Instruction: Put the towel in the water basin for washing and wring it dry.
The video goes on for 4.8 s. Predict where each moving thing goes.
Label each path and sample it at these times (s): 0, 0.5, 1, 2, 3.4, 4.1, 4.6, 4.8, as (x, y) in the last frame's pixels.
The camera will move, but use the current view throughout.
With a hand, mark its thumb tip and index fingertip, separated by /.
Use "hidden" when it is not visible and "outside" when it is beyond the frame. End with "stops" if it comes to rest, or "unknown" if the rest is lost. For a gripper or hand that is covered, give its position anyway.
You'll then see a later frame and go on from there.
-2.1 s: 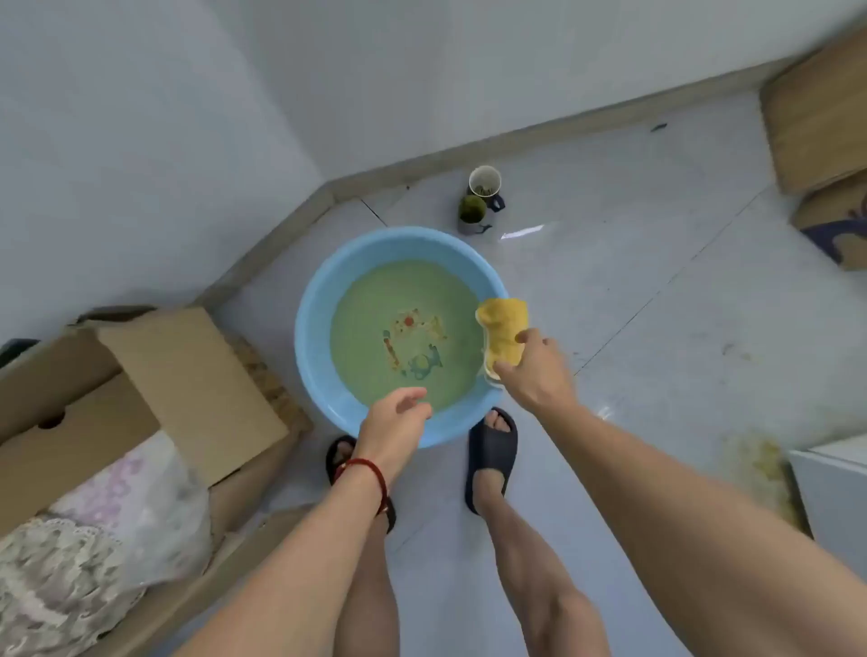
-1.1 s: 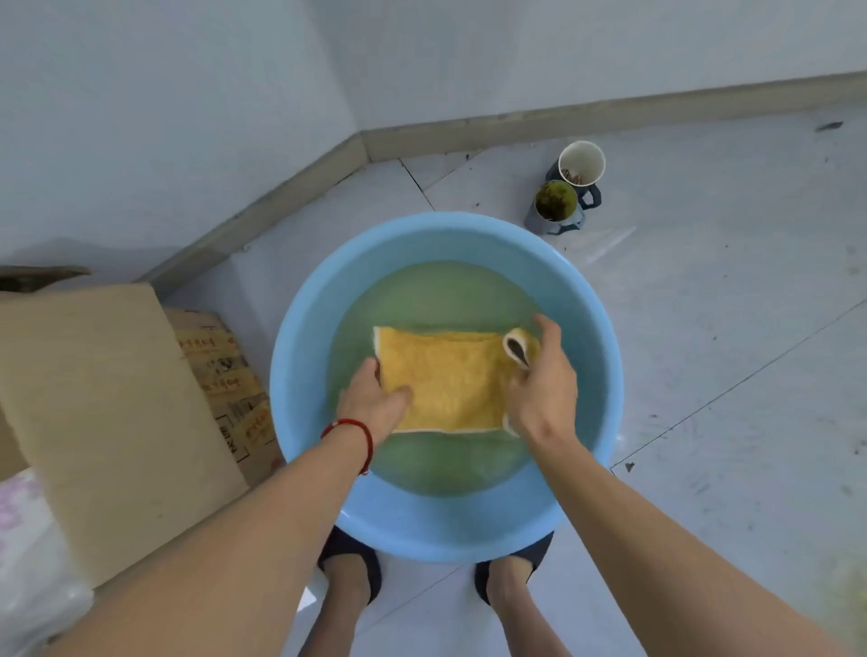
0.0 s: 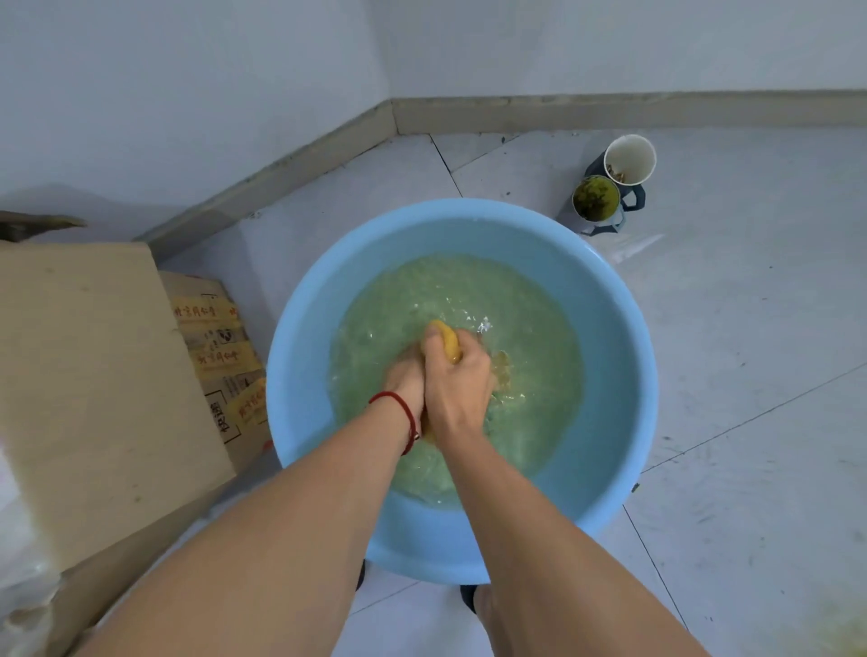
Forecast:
yellow towel with white trim: (446, 347) (445, 388) (471, 420) hidden (530, 494) (565, 561) (536, 576) (606, 563)
left hand: (431, 337)/(446, 364) (404, 345)/(404, 352) (469, 350)/(477, 375) unknown
right hand: (435, 329)/(437, 361) (483, 358)/(482, 337) (497, 338)/(493, 367) unknown

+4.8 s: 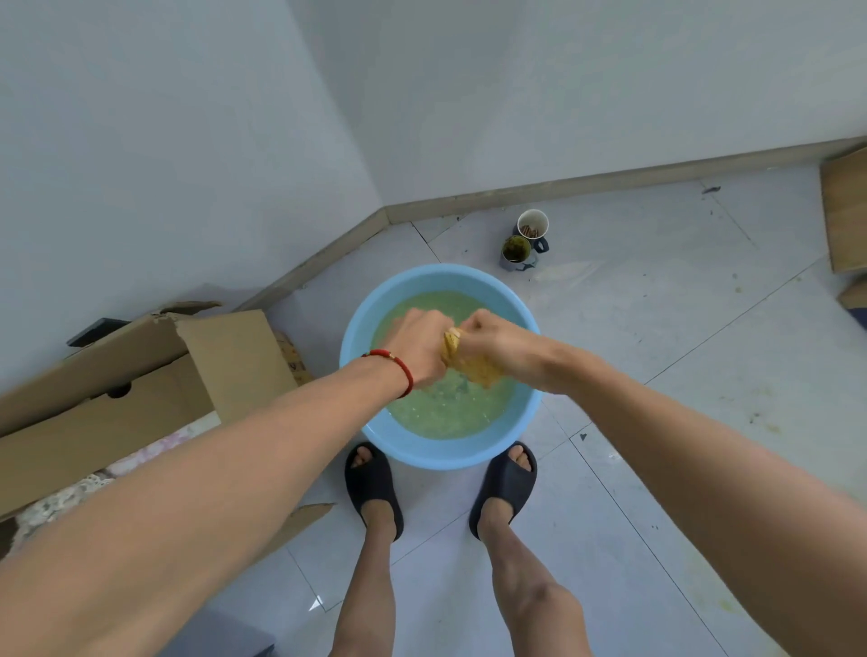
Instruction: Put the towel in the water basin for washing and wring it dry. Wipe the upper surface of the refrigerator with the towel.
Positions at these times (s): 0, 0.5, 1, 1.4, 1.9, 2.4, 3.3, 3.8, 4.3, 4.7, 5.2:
yellow towel with white trim: (467, 359) (454, 358) (443, 354) (432, 349) (414, 341) hidden hidden hidden hidden hidden hidden
left hand: (427, 355)/(436, 355) (433, 327)/(433, 336) (418, 369)/(418, 370) (417, 395)/(414, 375) (415, 397)/(428, 350) unknown
right hand: (452, 354)/(463, 355) (425, 394)/(430, 392) (463, 356)/(456, 348) (446, 341)/(432, 325) (424, 382)/(446, 312) unknown

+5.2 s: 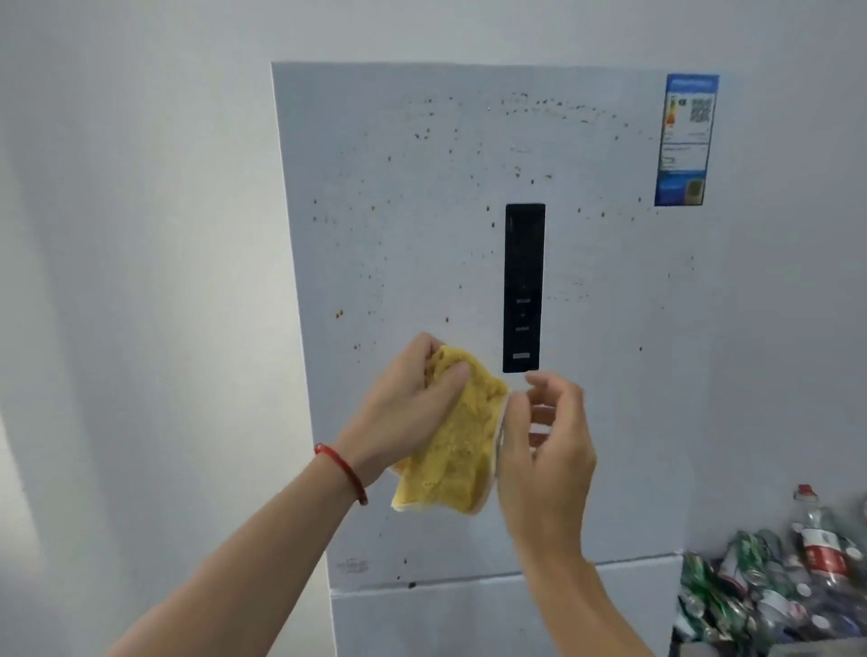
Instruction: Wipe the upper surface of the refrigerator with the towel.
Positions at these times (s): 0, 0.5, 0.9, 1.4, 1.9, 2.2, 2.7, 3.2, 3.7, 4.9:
yellow towel with white trim: (457, 438) (435, 199) (330, 170) (331, 124) (435, 135) (567, 140) (464, 152) (359, 167) (524, 145) (601, 245)
left hand: (466, 361)/(453, 372) (375, 167)/(359, 149) (246, 138)/(249, 125) (256, 100)/(267, 55) (387, 61)/(397, 94) (412, 39)/(423, 37) (332, 73)/(346, 63) (271, 168)/(273, 136) (414, 145)/(418, 99) (420, 201)/(431, 159)
right hand: (517, 393)/(528, 373) (399, 226)/(414, 162) (297, 204)/(276, 130) (286, 141)/(290, 65) (377, 150)/(394, 71) (530, 125)/(590, 75) (430, 167)/(450, 91) (330, 195)/(320, 121) (486, 153)/(515, 76) (563, 238)/(617, 194)

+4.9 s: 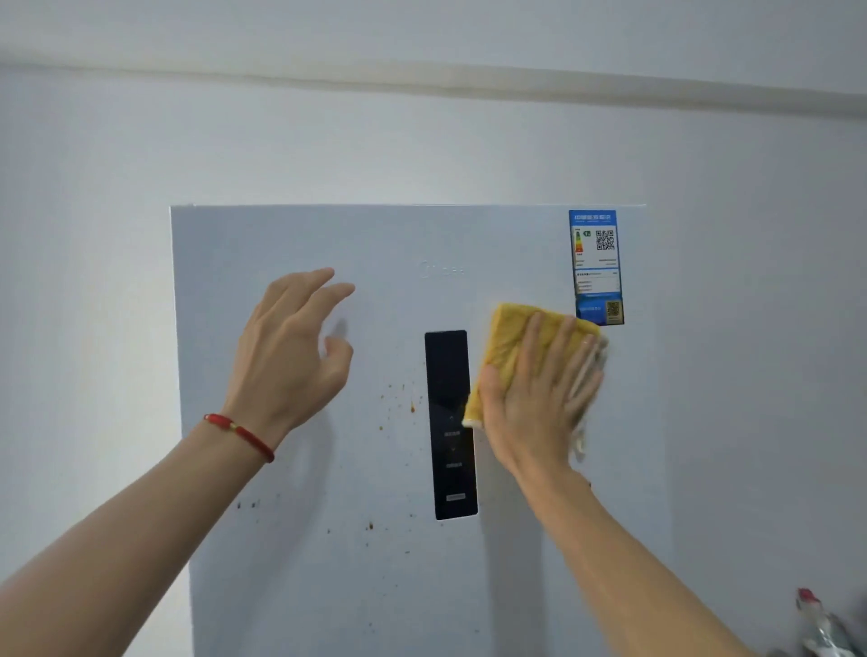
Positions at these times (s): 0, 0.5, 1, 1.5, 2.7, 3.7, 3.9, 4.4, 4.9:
yellow towel with white trim: (534, 373) (533, 376) (493, 367) (258, 439) (376, 452) (517, 360) (614, 365) (484, 427) (223, 489)
left hand: (328, 340)/(343, 295) (254, 399)/(259, 344) (145, 425)/(168, 399) (98, 450)/(142, 438) (335, 440)/(349, 414) (424, 470)/(442, 421) (365, 468)/(388, 416) (230, 490)/(240, 430) (138, 511)/(130, 474)
right hand: (493, 366)/(544, 320) (501, 360)/(551, 322) (457, 358)/(507, 316) (229, 467)/(219, 405) (335, 501)/(329, 422) (487, 374)/(504, 310) (591, 357)/(640, 329) (455, 437)/(478, 374) (199, 518)/(179, 453)

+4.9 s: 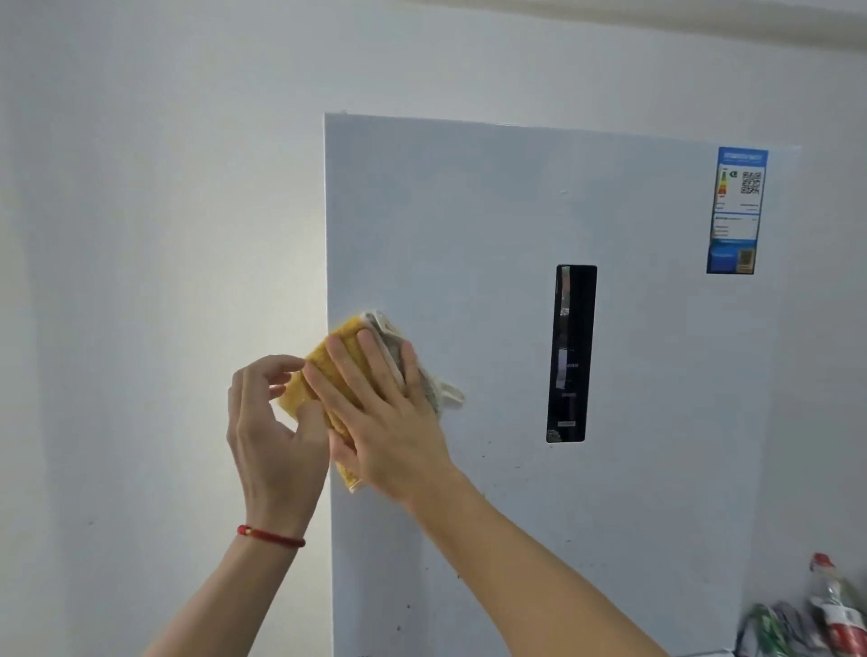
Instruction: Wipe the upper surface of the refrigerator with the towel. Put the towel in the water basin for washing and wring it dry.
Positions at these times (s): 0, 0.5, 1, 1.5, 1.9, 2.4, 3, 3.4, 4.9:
yellow towel with white trim: (359, 393) (640, 418) (459, 445) (706, 447) (673, 445) (302, 581) hidden hidden hidden
left hand: (303, 401)/(301, 367) (339, 440)/(351, 382) (330, 452)/(315, 414) (490, 489)/(462, 420) (491, 549)/(466, 473) outside/(201, 640) unknown
right hand: (338, 415)/(323, 356) (617, 402)/(677, 392) (434, 464)/(449, 405) (677, 443)/(724, 406) (647, 442)/(695, 410) (315, 588)/(288, 531) unknown

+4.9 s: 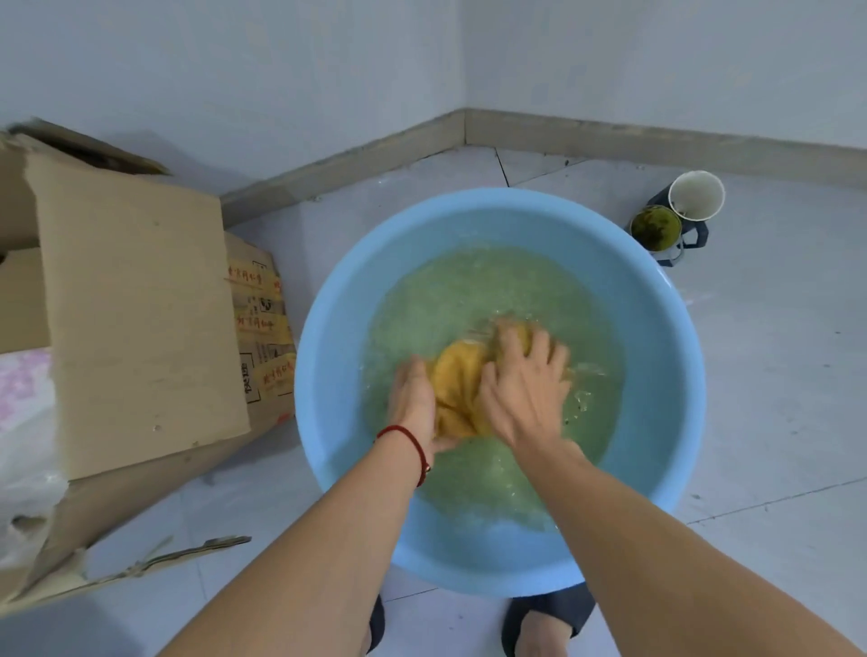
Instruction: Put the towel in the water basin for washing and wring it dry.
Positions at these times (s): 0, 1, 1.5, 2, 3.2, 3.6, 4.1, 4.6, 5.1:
yellow towel with white trim: (465, 386) (473, 374) (466, 388) (467, 393) (467, 395) (464, 379) (473, 393) (494, 410) (544, 483)
left hand: (418, 355)/(435, 367) (448, 359)/(470, 382) (416, 349)/(431, 366) (424, 364)/(430, 380) (463, 353)/(470, 375) (432, 355)/(457, 372) (445, 327)/(459, 360) (496, 347)/(552, 379) (527, 579)/(548, 472)
right hand: (493, 365)/(498, 335) (459, 342)/(459, 360) (496, 362)/(473, 337) (506, 352)/(520, 347) (453, 335)/(467, 354) (467, 363)/(465, 357) (513, 326)/(501, 353) (483, 423)/(504, 358) (523, 626)/(506, 429)

